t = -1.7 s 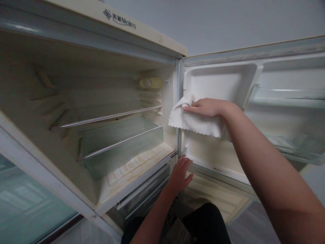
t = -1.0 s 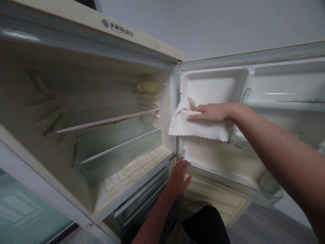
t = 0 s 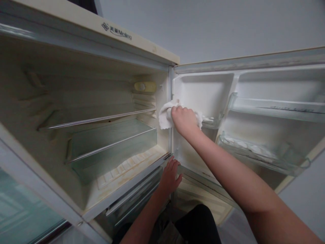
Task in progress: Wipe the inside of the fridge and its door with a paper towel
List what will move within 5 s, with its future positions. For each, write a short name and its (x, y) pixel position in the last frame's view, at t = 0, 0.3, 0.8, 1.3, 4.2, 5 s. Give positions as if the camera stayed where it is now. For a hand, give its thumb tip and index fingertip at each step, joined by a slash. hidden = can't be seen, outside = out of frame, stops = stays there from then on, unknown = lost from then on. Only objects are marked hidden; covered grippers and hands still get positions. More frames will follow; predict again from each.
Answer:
white paper towel: (172, 115) (175, 116) (199, 123) (188, 123) (212, 119) (185, 95)
left hand: (180, 174)/(181, 165) (181, 174)/(182, 165) (185, 174)/(186, 165) (187, 176)/(188, 165) (185, 173)/(185, 163) (184, 174)/(186, 163)
right hand: (178, 113)/(176, 113) (183, 115)/(181, 115) (209, 123)/(206, 115) (190, 125)/(189, 109) (195, 127)/(203, 110) (184, 100)/(185, 89)

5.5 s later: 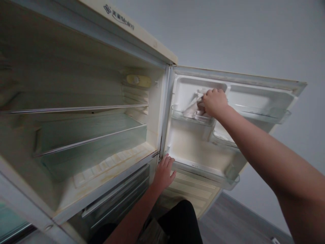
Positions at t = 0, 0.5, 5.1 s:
white paper towel: (199, 104) (180, 108) hidden
right hand: (202, 104)/(205, 100) (184, 110)/(182, 108) unknown

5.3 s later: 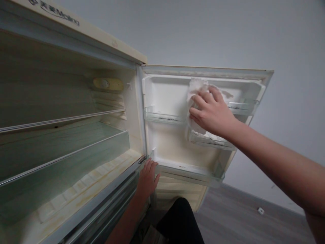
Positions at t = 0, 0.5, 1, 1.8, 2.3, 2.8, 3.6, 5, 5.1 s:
white paper towel: (199, 98) (235, 110) (232, 119) (203, 123) (230, 123) (219, 123) (205, 124) (205, 132) (211, 132)
right hand: (193, 114)/(192, 114) (240, 116)/(234, 102) (231, 131)/(226, 118) (207, 114)/(205, 114) (240, 116)/(238, 108) unknown

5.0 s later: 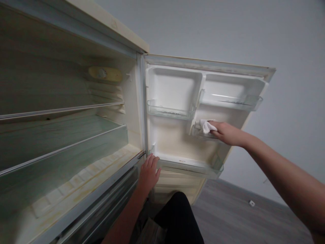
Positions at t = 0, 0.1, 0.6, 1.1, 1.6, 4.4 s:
white paper towel: (207, 127) (213, 128) (197, 128) (219, 133) (233, 148) (158, 140)
right hand: (209, 131)/(206, 132) (218, 131)/(212, 130) (204, 139)/(195, 129) (213, 146)/(211, 147) (234, 146)/(234, 144) (159, 140)/(156, 131)

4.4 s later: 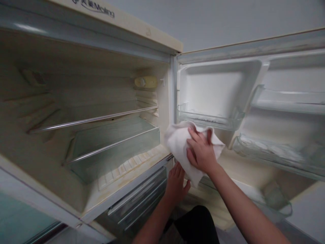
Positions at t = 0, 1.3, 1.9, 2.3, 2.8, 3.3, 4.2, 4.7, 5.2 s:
white paper towel: (187, 148) (187, 142) (185, 162) (197, 170) (240, 192) (227, 196) (173, 160) (170, 167) (171, 166)
left hand: (187, 181)/(187, 171) (185, 180)/(187, 168) (184, 180)/(186, 168) (185, 179)/(186, 168) (184, 178)/(186, 168) (181, 178)/(183, 168) (179, 190)/(173, 179) (163, 179)/(162, 174) (166, 179)/(166, 173)
right hand: (189, 147)/(186, 137) (192, 146)/(184, 136) (188, 177)/(181, 173) (199, 182)/(195, 183) (247, 198)/(247, 201) (236, 209)/(242, 212) (174, 165)/(176, 162) (174, 174)/(176, 166) (177, 166)/(176, 164)

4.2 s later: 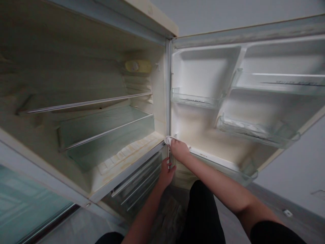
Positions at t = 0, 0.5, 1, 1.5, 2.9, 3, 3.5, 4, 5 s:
white paper towel: (170, 142) (168, 147) (169, 147) (188, 160) (254, 168) (252, 167) (208, 164) (211, 160) (217, 152)
left hand: (176, 166)/(170, 158) (163, 156)/(162, 153) (166, 156)/(165, 152) (186, 156)/(183, 147) (193, 154)/(188, 152) (193, 154)/(188, 152) (192, 154)/(188, 152) (192, 154)/(187, 151) (187, 152)/(183, 151)
right hand: (171, 146)/(172, 143) (171, 152)/(173, 146) (174, 146)/(173, 145) (195, 161)/(194, 155) (248, 171)/(244, 167) (246, 170)/(243, 168) (208, 163)/(206, 160) unknown

